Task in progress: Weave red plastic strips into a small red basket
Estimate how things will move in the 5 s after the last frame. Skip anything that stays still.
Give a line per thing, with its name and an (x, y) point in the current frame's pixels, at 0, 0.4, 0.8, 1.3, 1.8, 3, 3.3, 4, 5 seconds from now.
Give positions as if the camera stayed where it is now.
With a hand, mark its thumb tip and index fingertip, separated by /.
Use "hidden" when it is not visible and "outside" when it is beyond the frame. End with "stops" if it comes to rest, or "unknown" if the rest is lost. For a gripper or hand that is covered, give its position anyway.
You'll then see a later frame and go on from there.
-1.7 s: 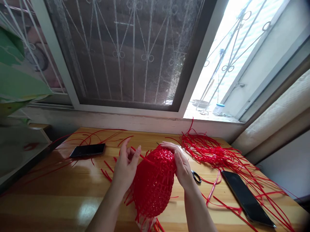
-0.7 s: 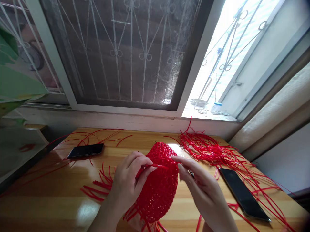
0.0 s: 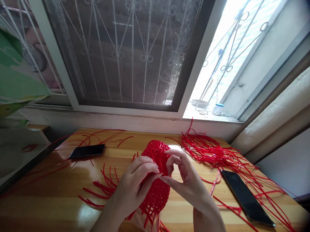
left hand: (153, 172)/(160, 176) (155, 172)/(156, 164) (155, 163)/(153, 148) (155, 166)/(158, 162) (149, 161)/(150, 158) (151, 167)/(151, 145) (148, 167)/(151, 145) (150, 168)/(152, 146) (149, 166)/(150, 145)
right hand: (163, 175)/(167, 154) (159, 176)/(166, 180) (170, 164)/(173, 178) (166, 168)/(177, 181) (157, 178)/(171, 188) (166, 176)/(180, 185) (164, 175)/(179, 184) (166, 179)/(176, 192) (166, 161)/(176, 177)

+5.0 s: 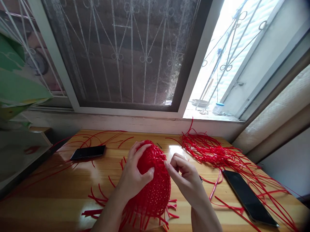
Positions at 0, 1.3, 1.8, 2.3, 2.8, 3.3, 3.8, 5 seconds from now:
red woven plastic basket: (151, 181) (149, 185) (149, 184) (151, 184) (150, 185) (150, 184) (152, 182) (148, 171)
left hand: (149, 167)/(150, 145) (138, 150)/(139, 156) (131, 143)/(127, 150) (154, 158)/(145, 158) (148, 157)/(142, 157) (148, 152)/(141, 143) (146, 149)/(140, 144) (156, 162)/(132, 138)
right hand: (166, 161)/(176, 177) (149, 179)/(153, 152) (156, 169)/(156, 151) (161, 159)/(155, 150) (164, 159)/(157, 153) (167, 153)/(162, 145) (161, 161)/(156, 157) (166, 161)/(177, 173)

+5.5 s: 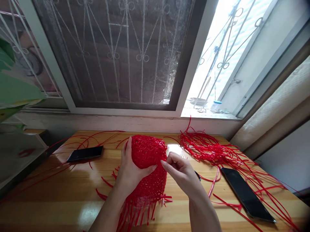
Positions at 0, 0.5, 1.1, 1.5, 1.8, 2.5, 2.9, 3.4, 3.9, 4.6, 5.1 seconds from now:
red woven plastic basket: (147, 171) (149, 172) (152, 174) (152, 176) (153, 176) (157, 177) (153, 183) (151, 185) stops
left hand: (153, 163)/(130, 138) (155, 166)/(133, 138) (155, 166)/(136, 139) (155, 163)/(135, 140) (155, 164)/(137, 140) (157, 168)/(140, 140) (150, 163)/(146, 150) (144, 164)/(146, 160) (146, 163)/(153, 161) (149, 162)/(151, 162) (148, 164)/(148, 166)
right hand: (162, 160)/(172, 171) (163, 161)/(174, 171) (164, 160)/(176, 170) (167, 162)/(173, 170) (173, 165)/(178, 171) (167, 168)/(174, 146) (159, 171)/(157, 149) (157, 172)/(153, 150) (159, 168)/(155, 148) (159, 167)/(154, 149) (157, 168)/(152, 150)

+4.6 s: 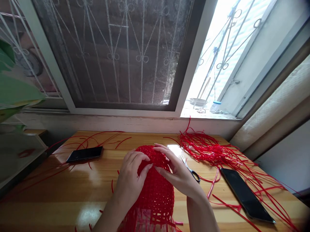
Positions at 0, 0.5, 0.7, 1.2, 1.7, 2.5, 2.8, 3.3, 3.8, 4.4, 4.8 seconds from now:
red woven plastic basket: (152, 185) (151, 186) (150, 186) (150, 183) (150, 183) (153, 183) (154, 179) (155, 179) (150, 175) (145, 173) (145, 174)
left hand: (148, 162)/(150, 162) (147, 164)/(147, 166) (148, 163)/(147, 167) (135, 152)/(132, 159) (134, 156)/(134, 155) (143, 167)/(142, 176) (148, 164)/(151, 166) (148, 160)/(139, 145) (150, 158)/(126, 138) (143, 156)/(121, 138) (145, 158)/(123, 138)
right hand: (158, 167)/(153, 149) (156, 168)/(151, 151) (157, 167)/(152, 150) (151, 175)/(152, 148) (154, 173)/(156, 149) (161, 174)/(160, 150) (163, 162)/(160, 147) (163, 155)/(164, 162) (165, 158)/(168, 164) (165, 158)/(165, 163) (159, 164)/(160, 165)

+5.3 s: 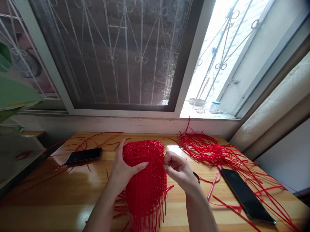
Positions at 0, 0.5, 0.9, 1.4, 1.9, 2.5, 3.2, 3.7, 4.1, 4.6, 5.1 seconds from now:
red woven plastic basket: (145, 177) (145, 177) (147, 176) (146, 176) (150, 180) (150, 179) (148, 178) (147, 177) (147, 172) (146, 180) (147, 189)
left hand: (145, 160)/(124, 139) (145, 161)/(123, 139) (144, 157)/(124, 139) (141, 156)/(126, 139) (143, 159)/(130, 139) (143, 160)/(130, 139) (143, 159)/(131, 139) (140, 161)/(131, 138) (139, 168)/(128, 136) (128, 152)/(133, 140) (150, 198)/(153, 152)
right hand: (164, 166)/(171, 169) (162, 166)/(167, 171) (156, 159)/(169, 141) (159, 158)/(161, 140) (157, 159)/(168, 147) (162, 166)/(168, 145) (159, 165)/(167, 140) (162, 164)/(163, 142) (166, 172)/(164, 147) (160, 177)/(161, 153) (166, 170)/(161, 169)

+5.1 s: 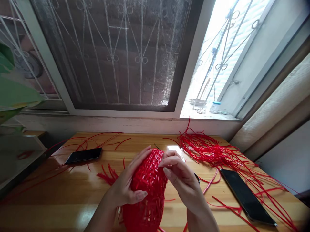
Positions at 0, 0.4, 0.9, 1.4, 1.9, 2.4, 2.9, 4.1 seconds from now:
left hand: (148, 197)/(152, 152) (138, 194)/(154, 157) (142, 176)/(153, 154) (140, 176)/(152, 154) (143, 202)/(150, 153) (145, 185)/(151, 158) (143, 179)/(149, 157) (148, 179)/(152, 162)
right hand: (164, 170)/(159, 169) (154, 186)/(159, 186) (155, 176)/(162, 182) (153, 181)/(155, 183) (153, 174)/(156, 178) (154, 173)/(154, 178) (154, 180)/(149, 182) (162, 161)/(159, 162)

